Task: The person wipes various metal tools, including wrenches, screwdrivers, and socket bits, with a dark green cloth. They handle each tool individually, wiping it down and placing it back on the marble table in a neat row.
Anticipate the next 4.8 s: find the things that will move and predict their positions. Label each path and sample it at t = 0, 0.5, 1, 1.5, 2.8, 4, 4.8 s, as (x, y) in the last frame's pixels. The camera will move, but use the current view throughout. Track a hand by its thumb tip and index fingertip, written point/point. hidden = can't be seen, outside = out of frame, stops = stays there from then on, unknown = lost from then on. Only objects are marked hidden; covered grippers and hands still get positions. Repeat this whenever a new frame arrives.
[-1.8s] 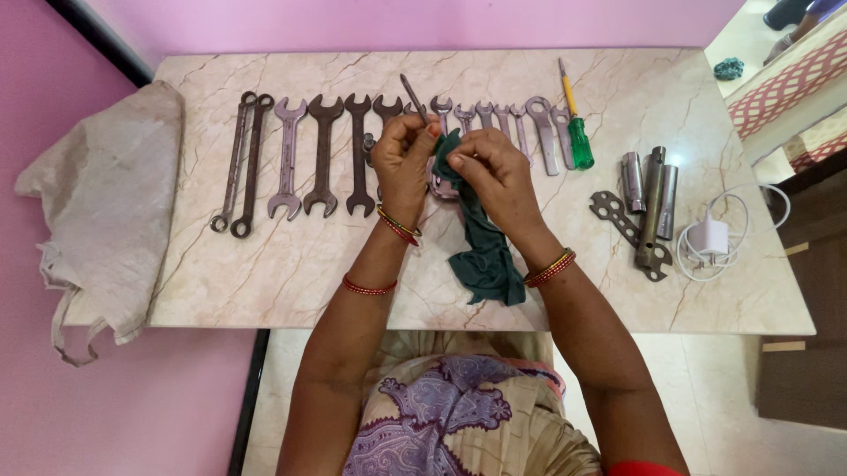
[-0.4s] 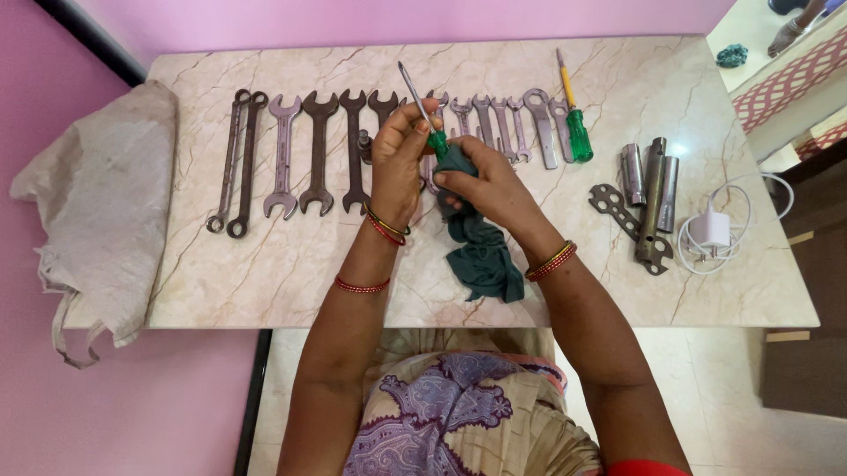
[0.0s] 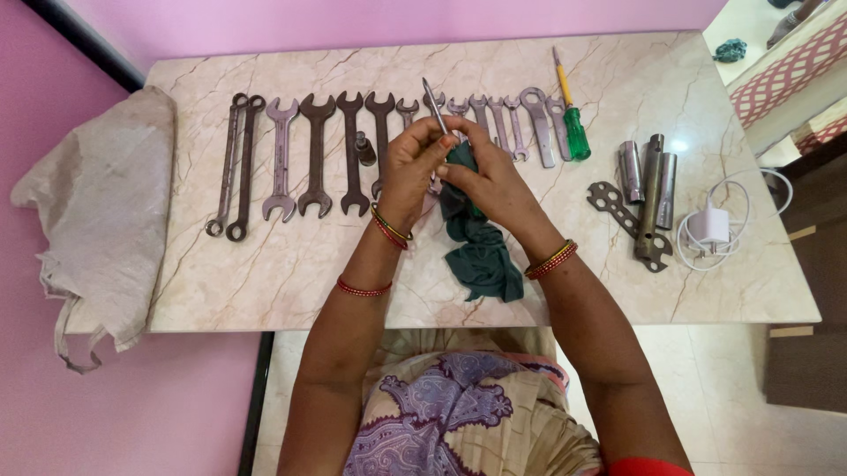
green-handled screwdriver with bare steel shaft: (446, 135) (435, 135) (425, 130) (481, 87) (520, 108) (440, 147) (439, 148)
dark green cloth: (476, 235) (475, 235) (476, 237) (477, 235) (472, 196) (441, 174) (439, 176)
left hand: (450, 137)/(456, 123) (432, 129)/(433, 114) (415, 121)/(423, 116) (452, 144)/(460, 118) (435, 135)/(449, 127) (411, 132)/(412, 116) (403, 129)/(402, 113)
right hand: (443, 171)/(445, 123) (435, 174)/(452, 110) (440, 174)/(451, 118) (465, 144)/(457, 128) (515, 134)/(515, 112) (446, 176)/(460, 143) (456, 177)/(465, 145)

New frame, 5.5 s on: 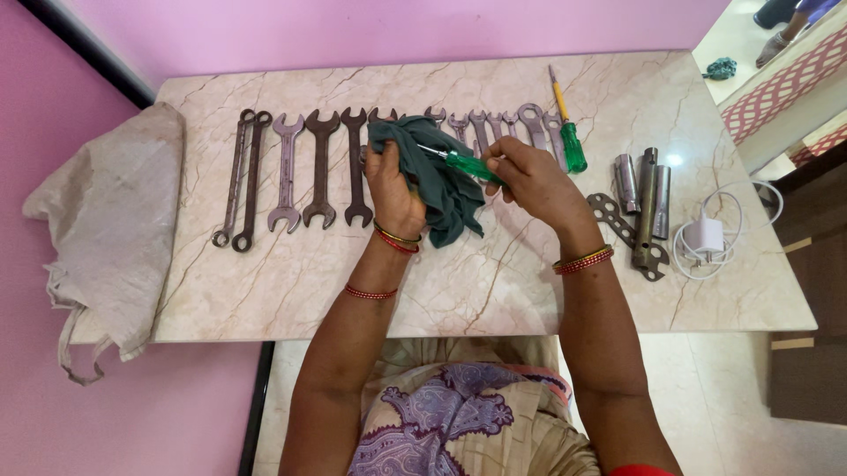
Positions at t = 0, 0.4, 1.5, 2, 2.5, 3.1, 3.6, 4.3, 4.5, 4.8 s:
green-handled screwdriver with bare steel shaft: (450, 157) (446, 161) (505, 128) (591, 118) (590, 126) (590, 127) (589, 127) (589, 128) (591, 136) (591, 136)
dark green cloth: (434, 181) (441, 185) (434, 181) (518, 268) (515, 268) (521, 266) (540, 275) (543, 270) (553, 268) (545, 280)
left hand: (389, 137)/(392, 127) (414, 147)/(409, 134) (387, 138)/(394, 128) (545, 341)/(579, 322) (555, 344)/(583, 321) (556, 343)/(582, 321) (557, 284)/(566, 258) (549, 264)/(554, 243) (544, 239)/(543, 229) (544, 258)/(540, 237)
right hand: (490, 159)/(486, 168) (468, 167)/(472, 163) (536, 158)/(535, 157) (594, 144)/(610, 148) (593, 144)/(606, 152) (611, 138)/(603, 139) (606, 142)/(608, 138) (612, 149)/(605, 146) (603, 129)/(606, 123) (514, 142)/(516, 138)

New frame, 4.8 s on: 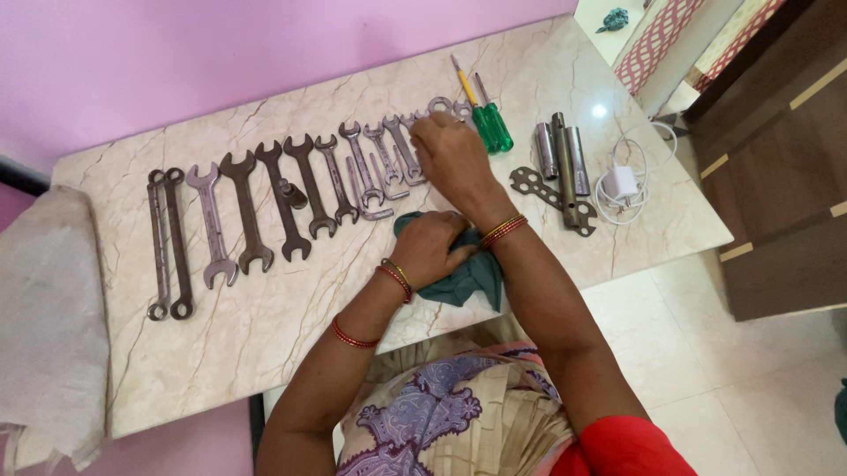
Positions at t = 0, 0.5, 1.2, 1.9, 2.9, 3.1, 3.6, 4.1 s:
dark green cloth: (461, 267) (481, 293) (481, 293) (481, 293) (505, 173) (465, 165) (467, 140) (434, 157)
long dark tubular socket wrench: (564, 169) (564, 169) (573, 175) (542, 149) (436, 153) (431, 180) (435, 173) (419, 144)
left hand: (474, 242)/(466, 223) (447, 219)/(457, 208) (474, 237)/(476, 225) (459, 211)/(463, 201) (436, 194)/(446, 186) (441, 202)/(455, 199) (437, 198)/(431, 184) (399, 182)/(413, 177)
right hand: (416, 139)/(417, 135) (444, 222)/(439, 201) (566, 225)/(590, 221) (548, 219)/(554, 217) (517, 135)/(507, 137) (457, 120)/(455, 106) (476, 96)/(463, 96) (424, 141)/(417, 130)

